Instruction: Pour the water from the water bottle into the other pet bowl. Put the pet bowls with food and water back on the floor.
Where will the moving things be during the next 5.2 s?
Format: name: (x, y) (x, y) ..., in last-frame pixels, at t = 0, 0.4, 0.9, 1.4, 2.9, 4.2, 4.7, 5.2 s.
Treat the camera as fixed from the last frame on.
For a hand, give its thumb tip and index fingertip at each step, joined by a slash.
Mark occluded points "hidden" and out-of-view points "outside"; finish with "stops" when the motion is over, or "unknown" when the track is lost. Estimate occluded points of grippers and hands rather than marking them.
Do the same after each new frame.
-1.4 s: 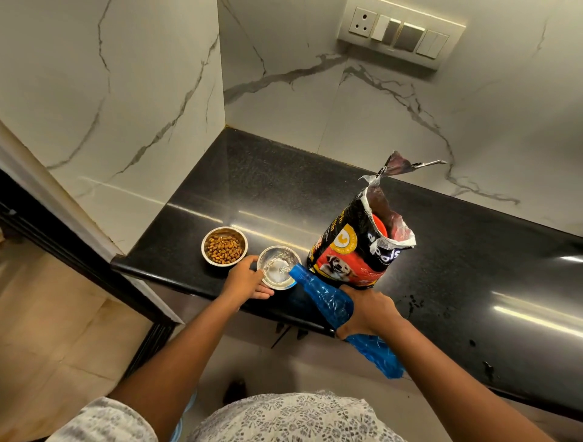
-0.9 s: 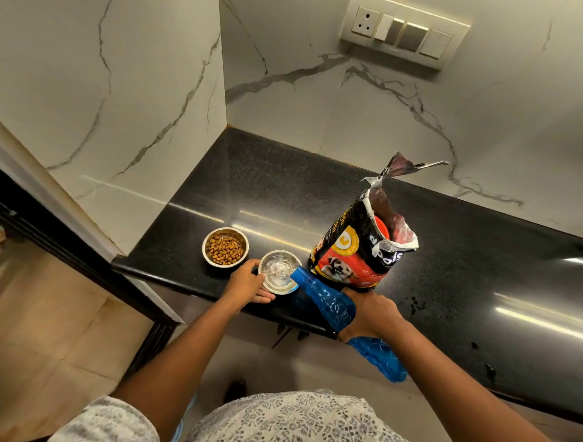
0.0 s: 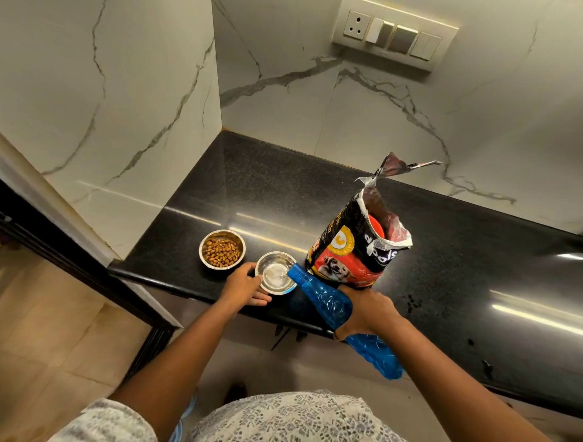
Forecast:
blue plastic water bottle: (343, 318) (345, 311) (384, 302) (469, 300) (456, 290) hidden hidden hidden
steel bowl with kibble: (222, 250) (222, 250) (222, 250) (222, 250) (222, 250) outside outside outside
steel water bowl: (276, 272) (276, 272) (276, 272) (276, 272) (277, 272) (185, 350) (152, 414) (175, 399)
left hand: (260, 277)/(260, 268) (257, 265)/(253, 267) (322, 274)/(324, 273) (417, 301)/(416, 290) (216, 270)/(217, 263) outside outside outside
right hand: (333, 339)/(335, 291) (328, 330)/(333, 276) (360, 329)/(380, 285) (439, 308)/(476, 286) (293, 282)/(301, 275) (208, 344)/(200, 332) (175, 407)/(163, 390) (179, 390)/(180, 379)

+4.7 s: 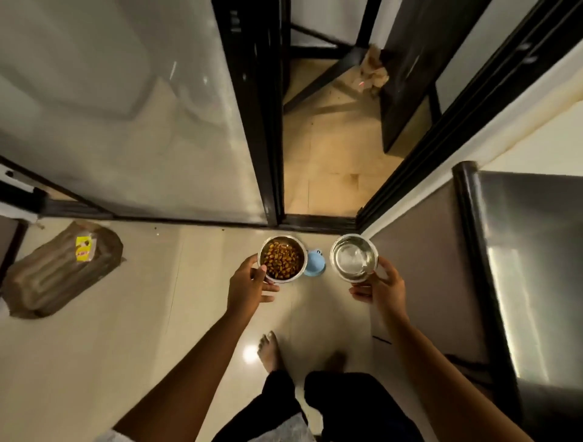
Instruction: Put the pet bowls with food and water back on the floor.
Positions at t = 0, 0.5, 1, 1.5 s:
steel water bowl: (353, 258) (331, 264) (319, 264) (315, 262)
left hand: (262, 267)/(261, 255) (277, 268)/(274, 262) (282, 265)/(280, 261) (284, 266)/(278, 258)
right hand: (367, 277)/(373, 259) (339, 265)/(344, 261) (326, 264)/(327, 260) (323, 263)/(323, 257)

